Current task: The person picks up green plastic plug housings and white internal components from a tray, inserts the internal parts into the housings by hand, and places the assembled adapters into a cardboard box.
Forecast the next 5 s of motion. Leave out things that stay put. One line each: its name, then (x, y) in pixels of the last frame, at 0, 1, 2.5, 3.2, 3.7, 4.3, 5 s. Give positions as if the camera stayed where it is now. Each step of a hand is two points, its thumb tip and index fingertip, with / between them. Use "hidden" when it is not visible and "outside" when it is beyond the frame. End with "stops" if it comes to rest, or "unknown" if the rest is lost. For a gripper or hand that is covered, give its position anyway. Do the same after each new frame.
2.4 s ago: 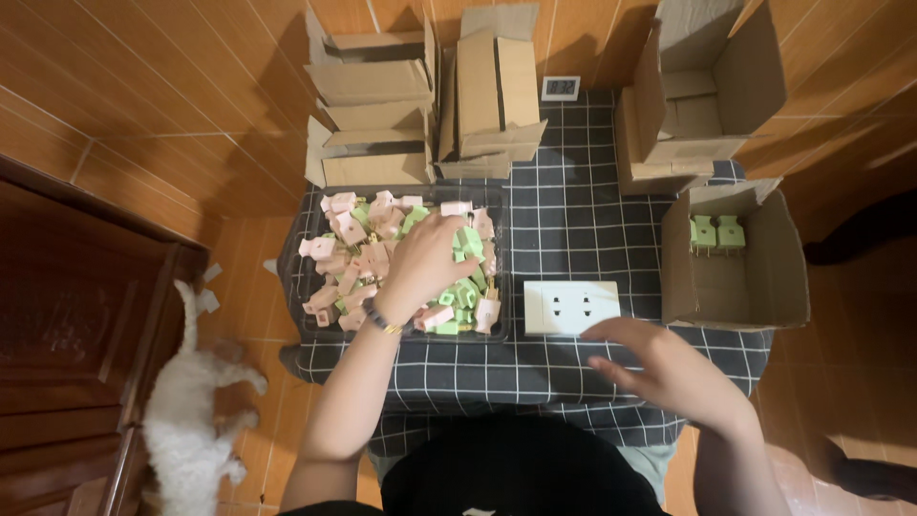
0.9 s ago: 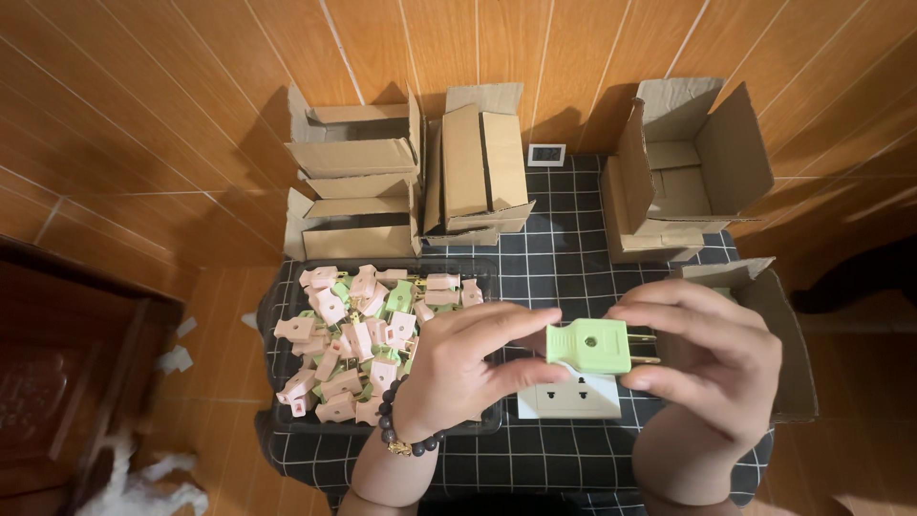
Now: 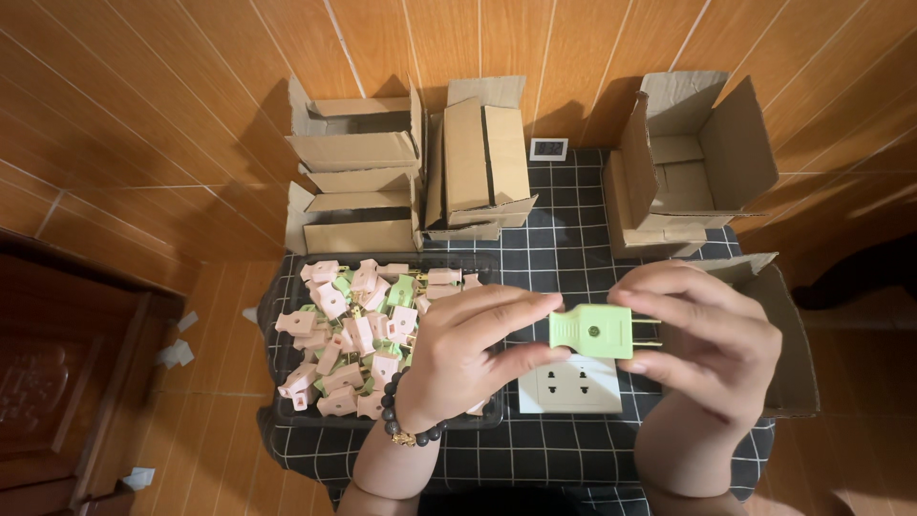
green two-prong plug: (595, 331) (588, 337) (571, 335) (581, 337) (576, 329) (577, 320) (582, 336)
left hand: (563, 350)/(554, 297) (581, 355)/(580, 300) (561, 355)/(547, 309) (563, 381)/(545, 308) (540, 336)/(548, 325) (548, 351)/(545, 327) (557, 342)/(552, 300)
right hand: (624, 366)/(630, 302) (600, 350)/(580, 294) (591, 349)/(597, 306) (597, 366)/(607, 320) (595, 340)/(605, 319) (589, 357)/(612, 331) (592, 367)/(619, 328)

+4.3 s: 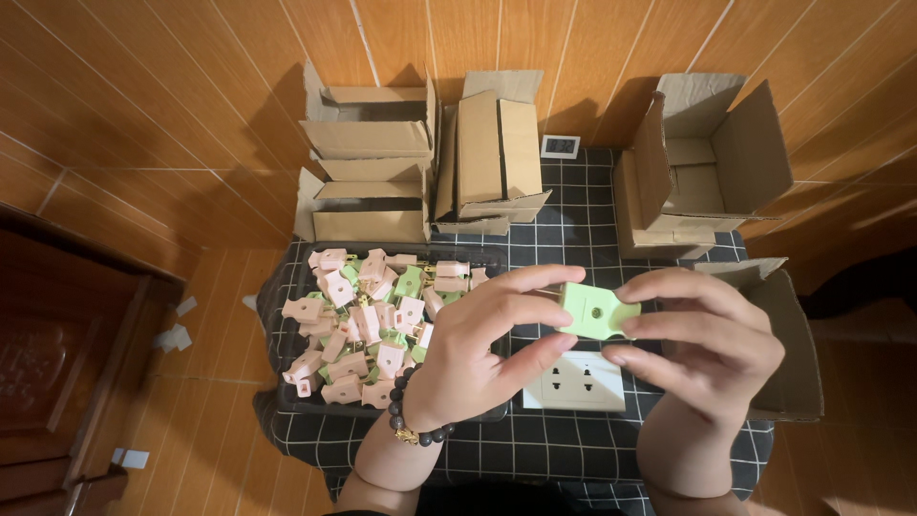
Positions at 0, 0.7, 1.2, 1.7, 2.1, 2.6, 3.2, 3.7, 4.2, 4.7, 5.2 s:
green two-prong plug: (598, 312) (601, 328) (593, 340) (590, 348) (580, 352) (622, 360) (617, 346) (605, 349) (596, 353) (612, 336) (598, 348)
left hand: (569, 340)/(568, 317) (574, 334)/(577, 290) (596, 361)/(584, 321) (597, 376)/(586, 333) (589, 373)/(582, 314) (594, 379)/(593, 328) (597, 389)/(582, 324) (602, 342)/(593, 315) (596, 347)/(589, 316) (596, 360)/(592, 315) (589, 375)/(591, 319)
right hand: (606, 350)/(630, 325) (609, 360)/(638, 322) (586, 322)/(574, 287) (588, 348)/(553, 317) (593, 358)/(557, 344) (672, 395)/(650, 389) (670, 331)/(656, 385) (657, 392)/(640, 366) (623, 326)/(609, 350) (657, 327)/(623, 341) (626, 325)/(629, 366)

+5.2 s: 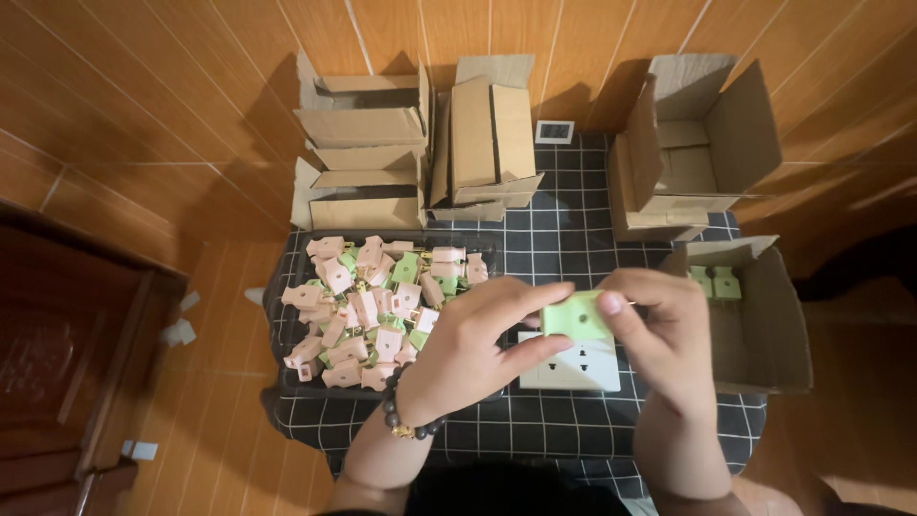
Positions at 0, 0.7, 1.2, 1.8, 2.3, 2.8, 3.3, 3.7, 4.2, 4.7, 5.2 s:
green two-prong plug: (579, 317) (587, 358) (593, 355) (595, 331) (572, 363) (564, 358) (567, 356) (574, 355) (593, 395) (756, 326) (714, 269)
left hand: (570, 342)/(570, 287) (583, 365)/(588, 344) (597, 379)/(579, 346) (607, 352)/(598, 321) (563, 364)/(580, 348) (552, 360)/(563, 343) (569, 371)/(564, 336) (580, 378)/(566, 345) (599, 414)/(600, 378) (586, 429)/(596, 391) (581, 426)/(588, 401)
right hand: (605, 293)/(611, 335) (575, 383)/(623, 335) (568, 386)/(613, 334) (564, 384)/(609, 333) (568, 383)/(613, 334) (566, 379)/(610, 331) (566, 377)/(611, 330) (567, 382)/(610, 333) (588, 416)/(601, 379) (713, 353)/(758, 315) (710, 272)/(733, 269)

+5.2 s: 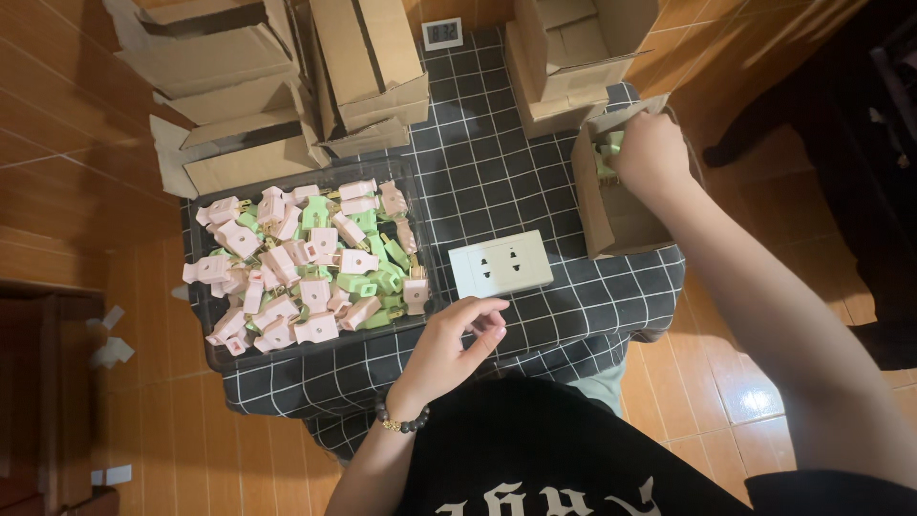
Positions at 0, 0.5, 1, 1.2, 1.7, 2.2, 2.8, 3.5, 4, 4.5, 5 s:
green two-prong plug: hidden hidden hidden hidden hidden (369, 221) (455, 217) (452, 191) (454, 196) (451, 197) (459, 203)
left hand: (504, 330)/(507, 306) (499, 329)/(504, 306) (469, 322)/(476, 302) (387, 281)/(389, 259) (374, 238)/(381, 230) (359, 221)/(357, 230) (432, 248)/(418, 192) (425, 213)/(405, 151) (434, 241)/(408, 174) (429, 206)/(411, 152) (440, 250)/(414, 183)
right hand: (612, 158)/(632, 150) (633, 155)/(635, 152) (622, 163)/(635, 159) (620, 210)/(619, 212) (536, 341)/(528, 338) (507, 317)/(498, 316) (503, 230)/(502, 172) (488, 219)/(481, 157) (494, 222)/(478, 159) (488, 227)/(480, 181) (494, 228)/(475, 164)

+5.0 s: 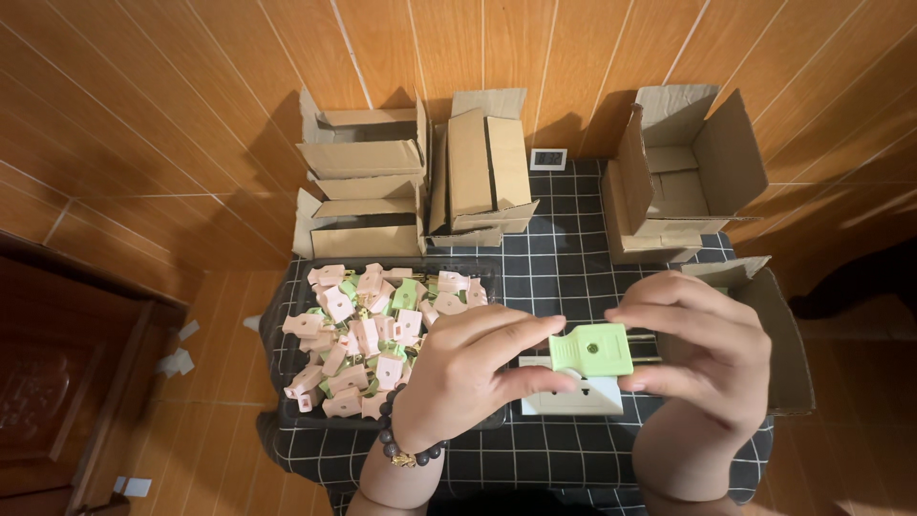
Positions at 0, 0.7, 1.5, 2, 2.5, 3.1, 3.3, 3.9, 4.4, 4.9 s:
green two-prong plug: (593, 350) (587, 360) (587, 351) (586, 360) (587, 355) (589, 352) (581, 361) (571, 346) (575, 331) (567, 333)
left hand: (569, 390)/(556, 323) (586, 378)/(587, 322) (560, 370)/(556, 331) (564, 405)/(547, 331) (579, 356)/(568, 313) (568, 392)/(556, 319) (560, 394)/(541, 331) (570, 346)/(554, 308) (553, 358)/(548, 308) (536, 335)/(538, 325)
right hand: (626, 384)/(609, 315) (589, 396)/(592, 328) (603, 374)/(616, 324) (609, 401)/(611, 340) (588, 403)/(603, 361) (605, 390)/(614, 325) (613, 419)/(611, 360) (563, 393)/(578, 348) (596, 349)/(606, 303) (591, 345)/(600, 320)

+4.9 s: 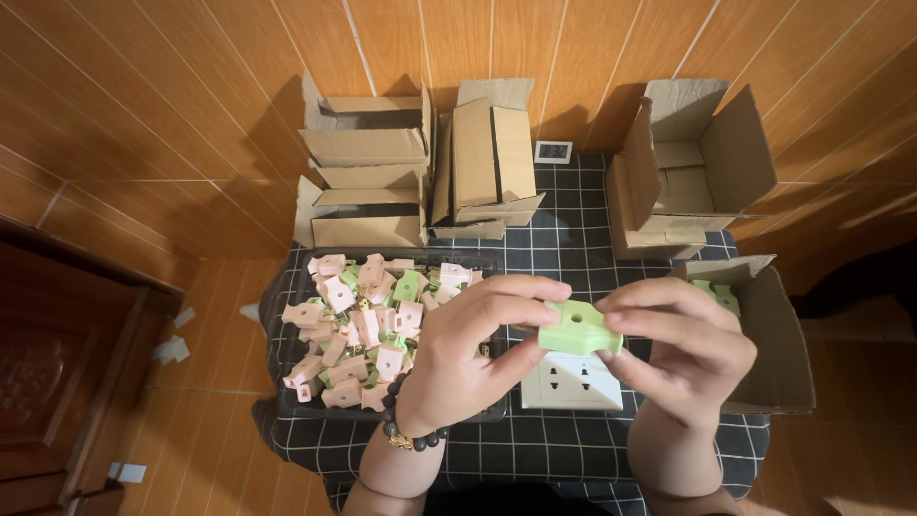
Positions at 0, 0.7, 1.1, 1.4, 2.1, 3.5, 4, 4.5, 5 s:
green two-prong plug: (579, 328) (572, 336) (582, 332) (580, 330) (611, 313) (594, 319) (604, 320) (601, 330) (604, 340)
left hand: (548, 330)/(551, 319) (563, 354)/(558, 327) (564, 341)/(570, 316) (575, 348)/(582, 300) (582, 334)/(576, 303) (563, 349)/(553, 309) (564, 328)/(564, 291) (572, 351)/(559, 302) (564, 352)/(569, 306)
right hand: (602, 341)/(612, 316) (583, 322)/(571, 290) (582, 360)/(589, 296) (588, 347)/(604, 319) (635, 335)/(673, 292) (597, 336)/(610, 305) (609, 353)/(647, 286) (613, 358)/(636, 290) (606, 373)/(636, 307)

